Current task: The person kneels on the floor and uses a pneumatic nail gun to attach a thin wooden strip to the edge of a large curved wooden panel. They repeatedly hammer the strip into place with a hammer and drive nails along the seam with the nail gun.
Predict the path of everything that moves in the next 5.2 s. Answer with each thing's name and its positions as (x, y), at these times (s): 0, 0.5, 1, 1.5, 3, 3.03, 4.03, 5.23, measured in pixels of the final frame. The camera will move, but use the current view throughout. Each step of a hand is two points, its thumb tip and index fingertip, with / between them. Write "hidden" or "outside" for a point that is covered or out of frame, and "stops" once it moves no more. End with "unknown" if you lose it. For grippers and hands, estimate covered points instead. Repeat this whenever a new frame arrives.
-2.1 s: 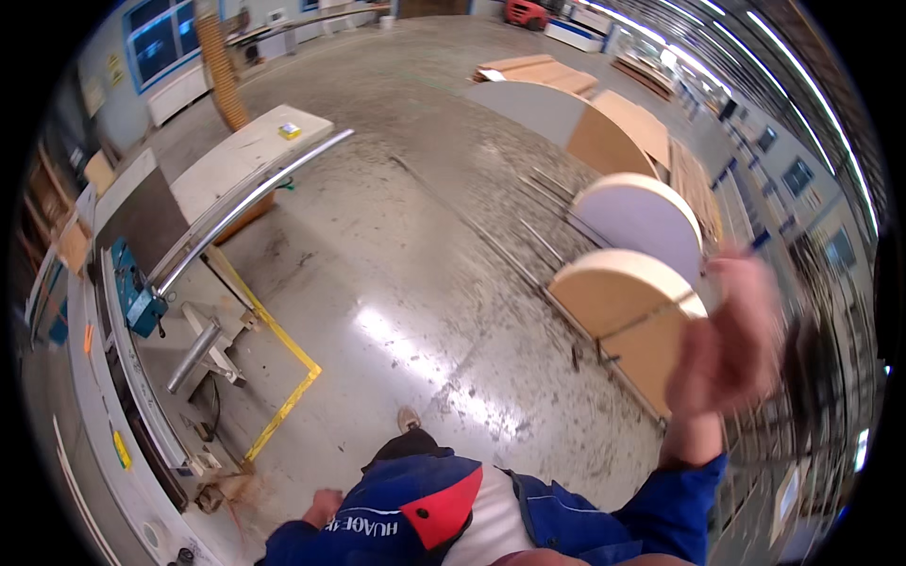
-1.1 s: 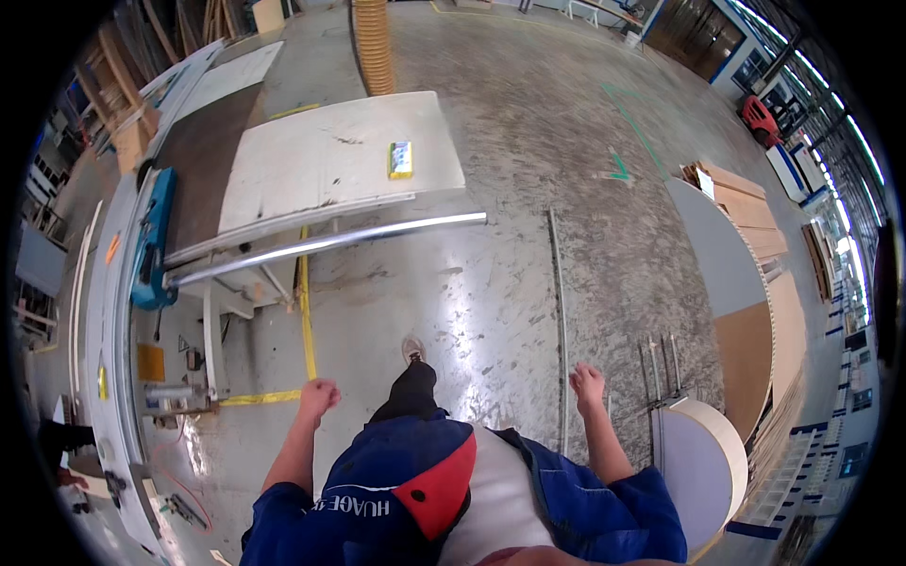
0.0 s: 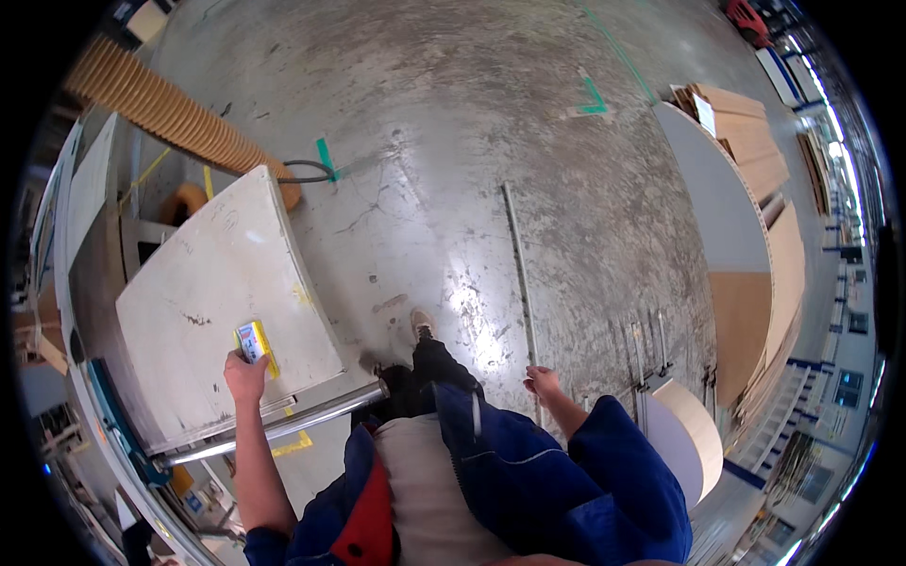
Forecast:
small yellow box of nails: (255, 345) (251, 345) (259, 339) (260, 333) (257, 318) stops
silver strip of nails: hidden hidden hidden hidden (231, 320) (232, 320) (213, 341) (289, 542)
left hand: (266, 358)/(244, 356) (284, 342)/(277, 337) (264, 343)/(247, 326) (259, 338)/(240, 310) (225, 315)/(223, 319) (227, 314)/(224, 318) (195, 335)/(197, 333) (283, 557)/(284, 534)
right hand: (527, 368)/(526, 370) (508, 330)/(508, 334) (514, 339)/(512, 342) (505, 322)/(504, 325) (506, 384)/(485, 402) (504, 386)/(485, 403) (463, 443)/(433, 420) (307, 482)/(309, 497)

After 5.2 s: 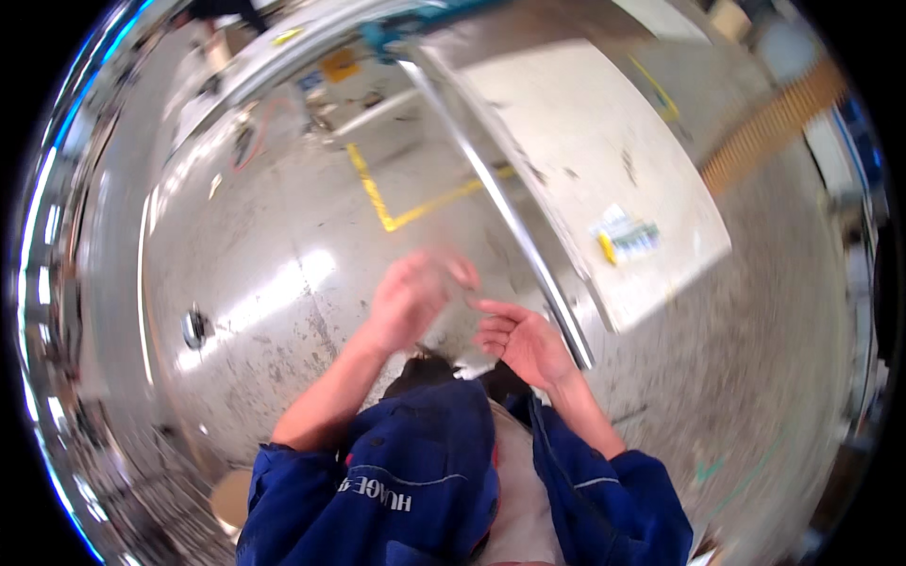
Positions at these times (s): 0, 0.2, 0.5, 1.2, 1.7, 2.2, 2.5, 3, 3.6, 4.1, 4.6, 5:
silver strip of nails: (460, 291) (368, 304) (329, 277) hidden hidden hidden hidden hidden (194, 222) (158, 222) (158, 178) (164, 160)
left hand: (434, 278)/(460, 279) (347, 348)/(347, 339) (254, 349)/(252, 339) (265, 407)/(270, 411) (211, 268)/(214, 269) (269, 285)/(273, 287) (283, 340)/(287, 343) (282, 331)/(288, 336) (181, 224)/(188, 226) (154, 221)/(157, 225) (139, 226)/(141, 230) (138, 179)/(140, 182)
right hand: (528, 315)/(488, 307) (394, 289)/(371, 289) (322, 252)/(317, 258) (264, 252)/(269, 255) (383, 246)/(388, 256) (600, 251)/(605, 258) (608, 255)/(614, 260) (495, 146)/(496, 146) (205, 216)/(211, 219) (159, 208)/(153, 219) (155, 179)/(155, 181) (169, 146)/(165, 151)

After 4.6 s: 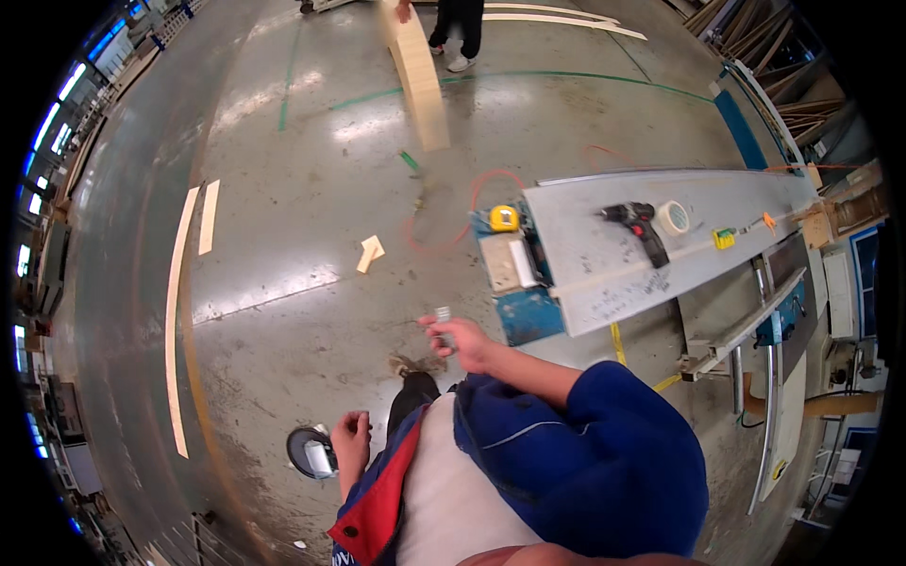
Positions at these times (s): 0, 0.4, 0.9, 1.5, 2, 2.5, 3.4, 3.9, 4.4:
silver strip of nails: (444, 328) (427, 264) (359, 123) (389, 139) (374, 136) (365, 171) (394, 185) (396, 174) (398, 149)
green-handled claw hammer: (413, 166) (413, 166) (413, 166) (413, 166) (413, 166) (413, 166) (400, 160) (366, 137) (365, 135)
left hand: (366, 414)/(367, 417) (302, 254)/(302, 258) (266, 296)/(268, 304) (272, 126)/(274, 131) (308, 115)/(303, 120) (351, 162)/(349, 164) (387, 161)/(389, 162) (367, 148)/(372, 145) (393, 148)/(393, 154)
right hand: (433, 326)/(422, 324) (438, 232)/(420, 236) (355, 115)/(351, 115) (385, 132)/(388, 133) (374, 134)/(372, 139) (361, 168)/(358, 174) (388, 181)/(391, 187) (391, 173)/(394, 178) (402, 149)/(406, 154)

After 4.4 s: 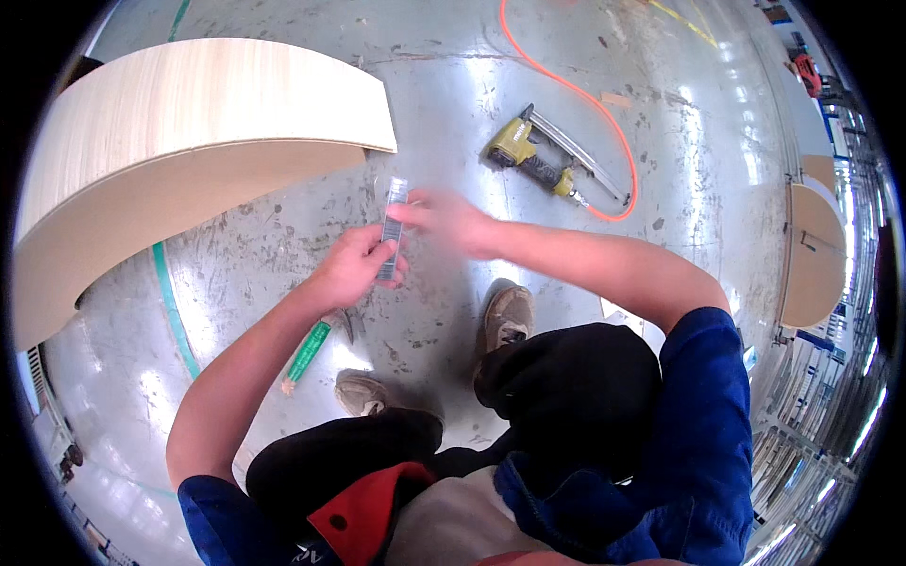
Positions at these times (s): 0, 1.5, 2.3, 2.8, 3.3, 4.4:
silver strip of nails: (392, 229) (361, 189) (469, 96) hidden hidden hidden
olive-yellow pneumatic nail gun: (538, 153) (565, 110) (561, 115) (544, 127) (542, 130) (517, 141)
orange air hose: (587, 96) (542, 40) (448, 14) (480, 31) (472, 31) (453, 40)
left hand: (396, 246)/(404, 247) (380, 204)/(386, 201) (471, 129)/(464, 115) (453, 135)/(458, 111) (451, 138)/(461, 116) (441, 152)/(424, 108)
right hand: (403, 213)/(404, 206) (575, 103)/(568, 89) (569, 128)/(554, 85) (549, 140)/(525, 95) (547, 142)/(525, 96) (543, 142)/(505, 108)

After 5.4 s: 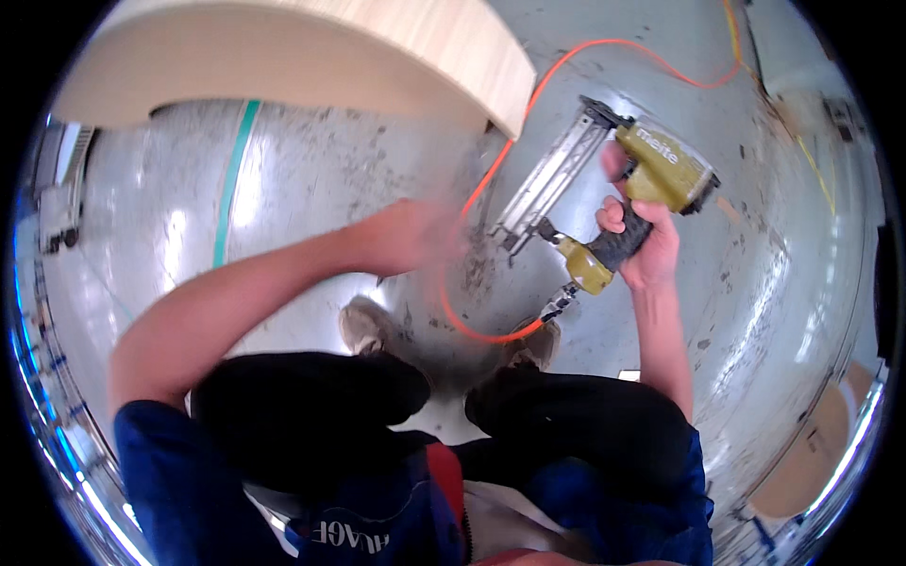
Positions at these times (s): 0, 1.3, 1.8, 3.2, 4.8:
olive-yellow pneumatic nail gun: (612, 184) (572, 165) (570, 167) (577, 151) (564, 157)
orange air hose: (488, 177) (463, 209) (461, 211) (458, 195) (454, 211)
left hand: (443, 249)/(450, 224) (372, 267)/(362, 244) stops
right hand: (638, 203)/(619, 153) (593, 149)/(567, 132) (594, 152)/(565, 134) (598, 144)/(572, 113) (588, 144)/(560, 117)

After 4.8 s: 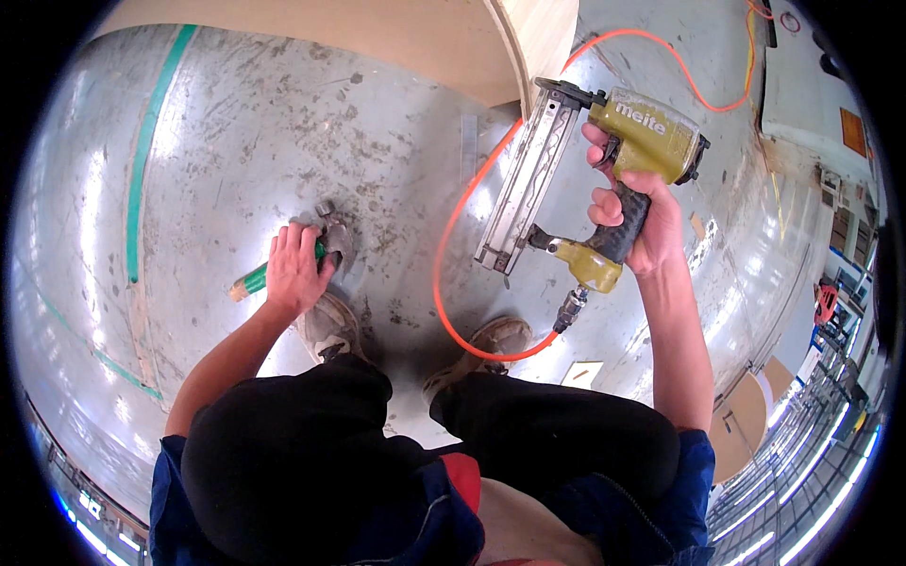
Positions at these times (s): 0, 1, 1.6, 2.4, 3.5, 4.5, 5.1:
green-handled claw hammer: (289, 263) (290, 263) (391, 125) (575, 85) (477, 116) (329, 221) (329, 221)
olive-yellow pneumatic nail gun: (595, 177) (601, 185) (602, 237) (593, 240) (596, 235) (602, 197) (594, 185)
orange air hose: (456, 212) (453, 214) (542, 221) (540, 224) (540, 189) (405, 283) (389, 289)
left hand: (324, 259)/(316, 233) (323, 259)/(315, 233) (402, 164)/(391, 141) (586, 105)/(579, 72) (503, 148)/(468, 107) (512, 150)/(520, 138) (556, 134)/(549, 151)
right hand: (629, 176)/(595, 130) (639, 185)/(603, 138) (596, 228)/(593, 231) (587, 225)/(583, 241) (587, 227)/(586, 239) (639, 204)/(616, 150) (632, 187)/(601, 150)

